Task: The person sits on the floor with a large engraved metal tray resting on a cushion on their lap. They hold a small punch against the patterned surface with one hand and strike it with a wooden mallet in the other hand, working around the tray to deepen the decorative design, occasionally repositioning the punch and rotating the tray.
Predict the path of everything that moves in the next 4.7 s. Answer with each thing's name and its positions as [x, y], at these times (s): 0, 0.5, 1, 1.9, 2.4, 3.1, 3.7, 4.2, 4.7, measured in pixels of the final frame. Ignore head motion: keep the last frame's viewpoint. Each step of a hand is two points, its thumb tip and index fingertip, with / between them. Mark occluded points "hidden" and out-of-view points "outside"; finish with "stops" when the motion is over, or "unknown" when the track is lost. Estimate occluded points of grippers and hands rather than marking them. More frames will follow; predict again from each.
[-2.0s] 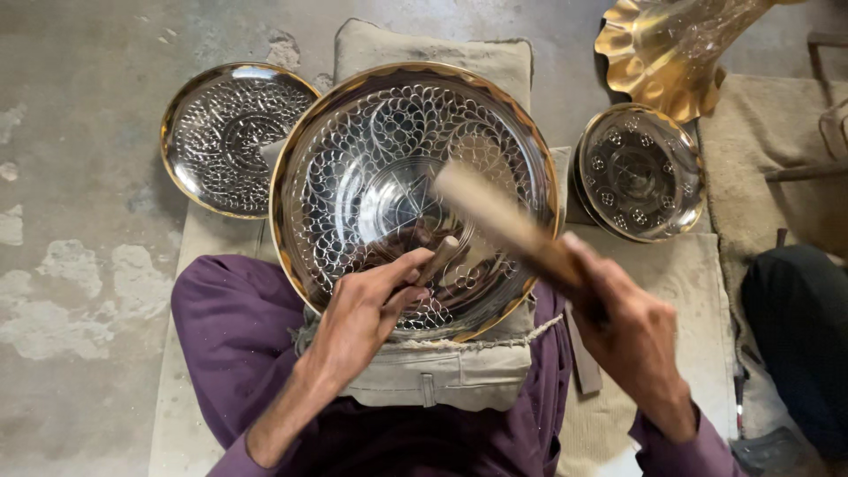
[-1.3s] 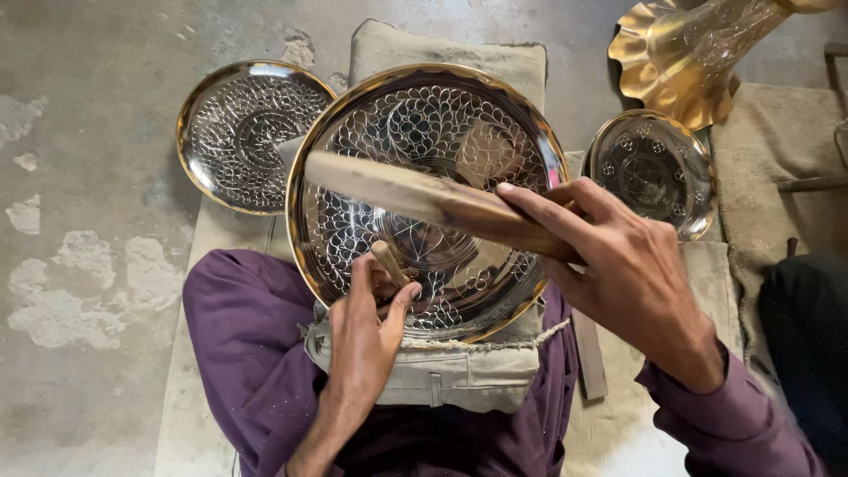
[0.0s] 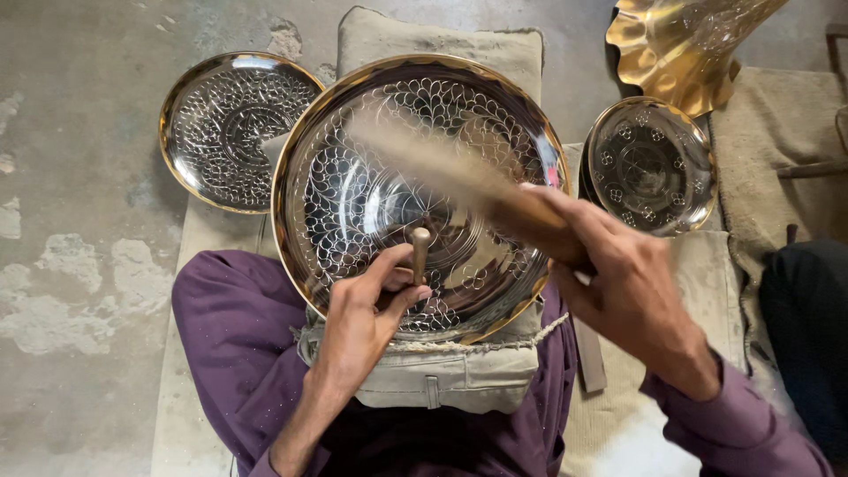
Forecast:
wooden mallet: [504, 205] [547, 247] [535, 261] [573, 339] [551, 349] [684, 393] [627, 307] [598, 316] [577, 264]
small metal punch: [420, 258] [440, 269] [451, 274] [467, 295] [465, 302] [425, 246] [473, 292] [478, 299] [454, 268]
left hand: [424, 295]/[417, 256] [427, 302]/[439, 255] [435, 302]/[448, 256] [440, 315]/[466, 274] [427, 318]/[464, 286] [418, 284]/[429, 243] [446, 309]/[482, 283] [438, 297]/[478, 284] [431, 292]/[448, 255]
right hand: [560, 258]/[536, 196] [589, 307]/[587, 240] [582, 315]/[585, 253] [563, 376]/[580, 337] [562, 404]/[576, 358] [577, 392]/[603, 374] [579, 352]/[602, 334] [567, 350]/[601, 310] [573, 318]/[597, 273]

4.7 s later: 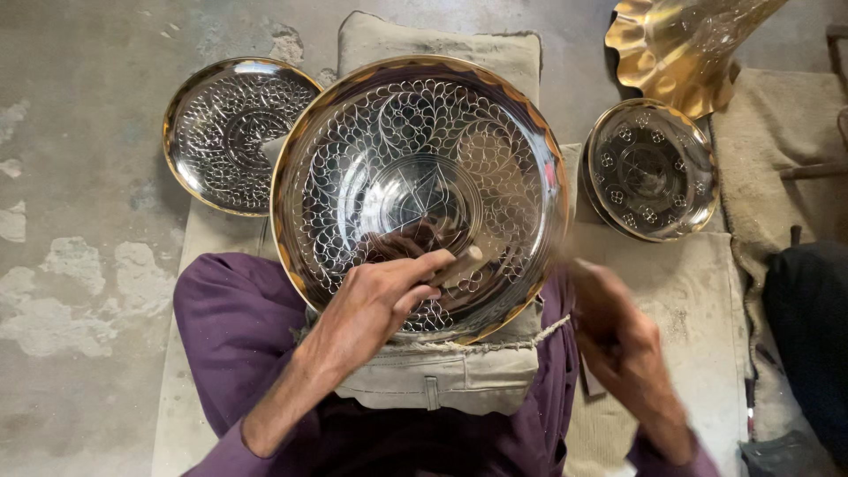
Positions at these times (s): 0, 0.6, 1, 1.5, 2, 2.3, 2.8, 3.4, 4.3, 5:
wooden mallet: [578, 265] [509, 219] [491, 215] [471, 214] [453, 196] [445, 188] [507, 195] [529, 234] [560, 295] [681, 376]
small metal punch: [454, 269] [417, 255] [406, 256] [391, 268] [390, 266] [397, 261] [427, 257] [440, 260] [455, 281] [450, 261]
left hand: [431, 294]/[448, 257] [413, 279]/[412, 246] [412, 283]/[401, 248] [413, 287]/[390, 268] [415, 286]/[391, 264] [417, 286]/[396, 261] [426, 291]/[423, 249] [429, 291]/[435, 248] [443, 315]/[468, 271] [435, 291]/[452, 247]
right hand: [575, 320]/[598, 274] [561, 232]/[529, 185] [541, 235]/[507, 175] [529, 233]/[486, 188] [530, 211]/[479, 167] [530, 218]/[484, 160] [560, 253]/[542, 184] [577, 275]/[568, 215] [584, 342]/[597, 306] [578, 379]/[600, 364]

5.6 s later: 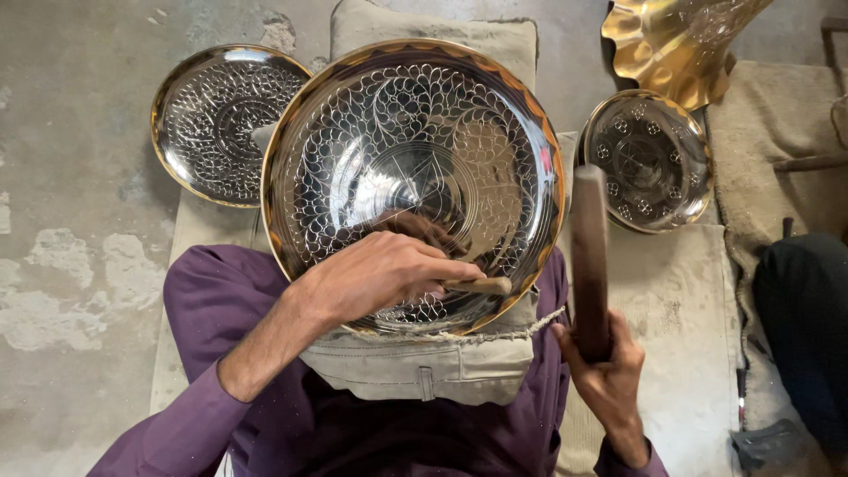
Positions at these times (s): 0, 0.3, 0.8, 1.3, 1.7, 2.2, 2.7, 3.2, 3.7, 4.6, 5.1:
wooden mallet: [590, 272] [563, 300] [610, 248] [614, 129] [522, 205] [516, 204] [473, 197] [493, 189] [506, 173] [543, 212] [549, 218]
small metal punch: [476, 285] [473, 280] [462, 259] [423, 237] [411, 241] [394, 243] [383, 256] [390, 247] [404, 239] [435, 238] [438, 245]
left hand: [440, 296]/[479, 269] [435, 293]/[476, 270] [437, 284]/[463, 244] [420, 265]/[418, 222] [409, 254]/[406, 223] [409, 262]/[388, 235] [409, 268]/[385, 256] [412, 266]/[390, 246] [421, 270]/[406, 229] [429, 274]/[433, 228] [429, 277]/[437, 231]
right hand: [560, 332]/[579, 319] [560, 333]/[580, 312] [571, 318]/[589, 286] [589, 240]/[620, 186] [566, 218]/[534, 159] [547, 208]/[499, 170] [538, 207]/[493, 154] [553, 196]/[494, 153] [572, 206]/[541, 157] [585, 245]/[571, 192] [599, 253]/[584, 197]

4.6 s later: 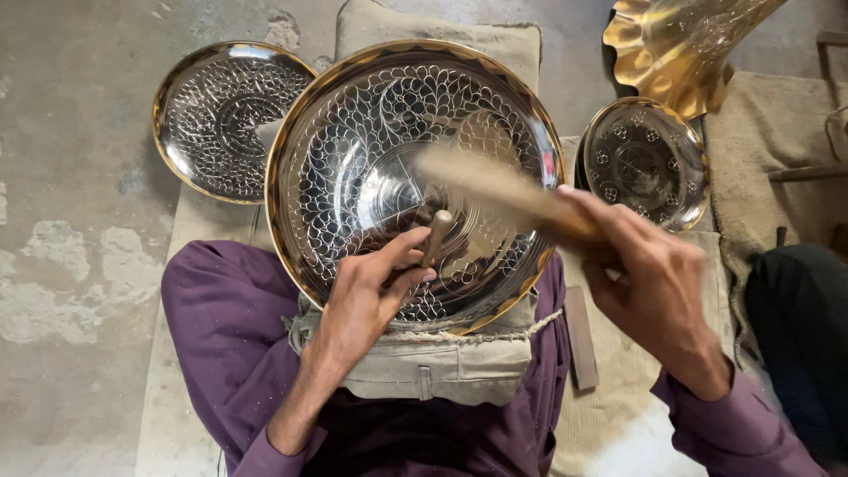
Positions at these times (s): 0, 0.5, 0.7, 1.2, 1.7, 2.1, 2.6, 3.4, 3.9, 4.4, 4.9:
wooden mallet: [543, 215] [549, 221] [554, 237] [556, 242] [559, 263] [685, 311] [601, 268] [531, 243] [499, 158] [429, 185] [450, 187]
small metal punch: [435, 238] [438, 245] [444, 252] [449, 248] [439, 244] [456, 246] [478, 272] [451, 249] [400, 231] [380, 240] [380, 241]
left hand: [428, 274]/[434, 229] [428, 277]/[437, 231] [430, 281]/[444, 240] [437, 281]/[447, 238] [419, 263]/[441, 232] [433, 272]/[460, 231] [440, 279]/[478, 256] [429, 264]/[458, 229] [407, 256]/[399, 216] [405, 259]/[382, 242] [407, 257]/[382, 245]
right hand: [583, 249]/[572, 196] [597, 257]/[583, 201] [597, 262]/[581, 215] [594, 271]/[582, 224] [593, 295]/[589, 250] [531, 343]/[551, 326] [566, 317]/[587, 300] [575, 293]/[585, 258] [560, 220]/[544, 147] [523, 205]/[458, 150] [539, 219]/[497, 149]

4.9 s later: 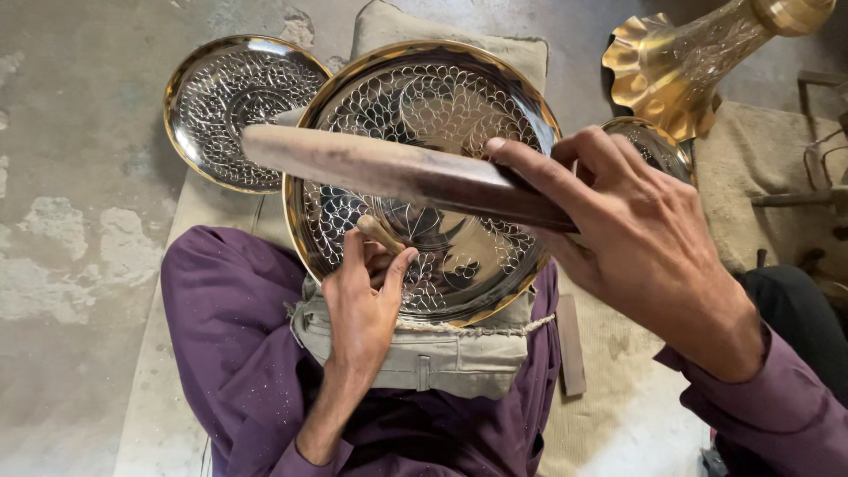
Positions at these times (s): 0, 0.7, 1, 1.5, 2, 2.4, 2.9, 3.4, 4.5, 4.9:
wooden mallet: [457, 184] [431, 169] [470, 181] [501, 191] [518, 206] [527, 176] [561, 184] [580, 248] [540, 200] [480, 163]
small metal punch: [383, 236] [388, 240] [397, 234] [412, 230] [424, 233] [434, 230] [405, 211] [471, 254] [445, 224] [396, 222]
left hand: [408, 254]/[384, 240] [412, 259]/[388, 242] [414, 253]/[400, 232] [419, 255]/[415, 215] [422, 257]/[420, 217] [429, 263]/[433, 218] [406, 236]/[405, 196] [438, 273]/[477, 249] [426, 252]/[440, 211] [404, 249]/[396, 216]
right hand: [540, 220]/[505, 150] [537, 198]/[481, 147] [555, 207]/[495, 143] [563, 210]/[527, 152] [567, 226]/[541, 177] [566, 236]/[559, 175] [592, 259]/[604, 199] [563, 304]/[593, 273] [577, 263]/[589, 216] [556, 203]/[518, 141]

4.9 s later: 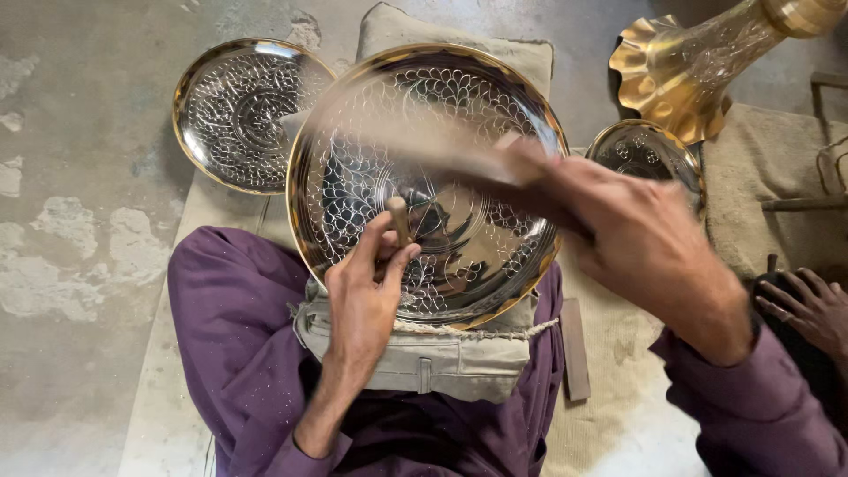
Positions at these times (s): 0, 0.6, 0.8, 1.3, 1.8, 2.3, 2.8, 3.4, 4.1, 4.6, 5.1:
wooden mallet: [484, 166] [470, 193] [445, 175] [429, 187] [439, 177] [466, 175] [484, 175] [497, 171] [586, 260] [558, 281] [576, 345]
small metal punch: [400, 224] [382, 235] [378, 237] [378, 238] [382, 237] [392, 228] [409, 226] [418, 225] [454, 239] [471, 254] [474, 286]
left hand: [408, 251]/[400, 218] [409, 249]/[388, 239] [408, 251]/[383, 242] [409, 252]/[385, 240] [410, 250]/[391, 241] [415, 252]/[399, 230] [421, 257]/[413, 214] [424, 258]/[416, 215] [431, 264]/[460, 227] [440, 274]/[472, 241] [437, 275]/[485, 268]
right hand: [559, 206]/[521, 144] [524, 195]/[483, 154] [521, 200]/[493, 137] [512, 191]/[454, 145] [536, 190]/[460, 130] [533, 198]/[486, 137] [565, 206]/[525, 149] [573, 214]/[553, 165] [578, 316]/[597, 293] [562, 330]/[580, 307] [551, 345]/[567, 341]

